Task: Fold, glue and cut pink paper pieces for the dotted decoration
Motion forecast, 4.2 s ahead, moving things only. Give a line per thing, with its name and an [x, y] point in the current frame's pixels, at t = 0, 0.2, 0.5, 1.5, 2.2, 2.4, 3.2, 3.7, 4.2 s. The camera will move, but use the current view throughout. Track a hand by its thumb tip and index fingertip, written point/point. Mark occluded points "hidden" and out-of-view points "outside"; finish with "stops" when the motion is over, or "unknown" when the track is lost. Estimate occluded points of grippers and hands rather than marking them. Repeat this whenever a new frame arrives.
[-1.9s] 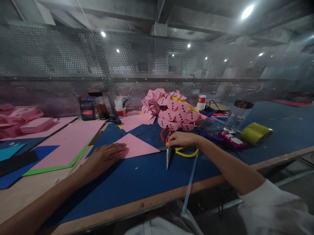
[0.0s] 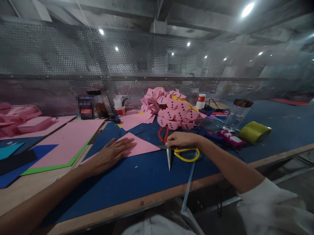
folded pink paper triangle: [130, 146] [131, 146] [131, 146] [132, 148] [131, 148] [132, 148] [138, 148] stops
left hand: [127, 153]/[137, 143] [127, 154]/[136, 143] [127, 153]/[137, 143] [131, 152]/[140, 142] [132, 151]/[140, 142] [132, 152]/[140, 142] stops

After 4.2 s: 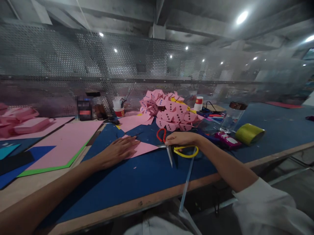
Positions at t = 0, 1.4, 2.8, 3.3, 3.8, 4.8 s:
folded pink paper triangle: [137, 149] [133, 148] [128, 147] stops
left hand: [133, 152]/[140, 141] [139, 154]/[147, 146] [142, 152]/[150, 147] stops

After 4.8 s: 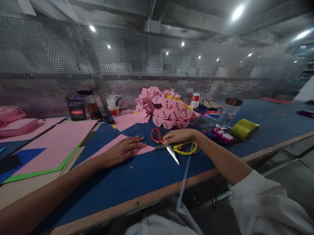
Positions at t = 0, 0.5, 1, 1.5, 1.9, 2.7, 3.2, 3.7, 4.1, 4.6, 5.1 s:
folded pink paper triangle: [124, 147] [123, 146] [123, 146] [123, 146] [123, 147] [123, 147] [123, 147] [124, 147] [131, 148] stops
scissors with red and yellow handles: [168, 146] [168, 145] [168, 145] [168, 145] [168, 145] [167, 146] [166, 147] [166, 146] [165, 146] [163, 147] [162, 148]

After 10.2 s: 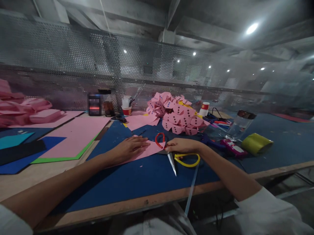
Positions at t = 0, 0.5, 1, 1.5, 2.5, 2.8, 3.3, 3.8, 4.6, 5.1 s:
scissors with red and yellow handles: [169, 152] [168, 152] [167, 152] [166, 152] [164, 152] [163, 153] [163, 153] [163, 154] stops
right hand: [164, 151]/[173, 150] [163, 151]/[172, 152] [162, 151]/[171, 152] [161, 152]/[171, 151] [159, 151]/[169, 151] [159, 151]/[169, 151] [159, 152]/[168, 153] [158, 152]/[167, 153] [155, 153]/[164, 154] [155, 153]/[165, 153]

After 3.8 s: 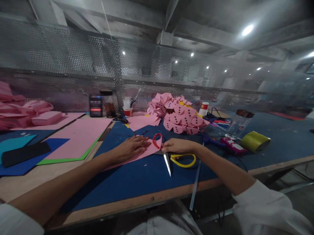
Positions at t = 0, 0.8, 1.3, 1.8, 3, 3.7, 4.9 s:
scissors with red and yellow handles: [166, 153] [164, 153] [164, 153] [164, 153] [160, 154] [159, 155] [156, 156]
left hand: [146, 148]/[152, 144] [146, 148]/[151, 144] [146, 148]/[152, 144] [145, 147]/[150, 143] [145, 147]/[149, 144] [145, 146]/[149, 142] [139, 149]/[144, 145]
right hand: [161, 151]/[170, 151] [158, 152]/[167, 153] [159, 152]/[168, 152] [157, 152]/[168, 151] [154, 154]/[165, 153] [153, 154]/[163, 154] [151, 154]/[161, 156]

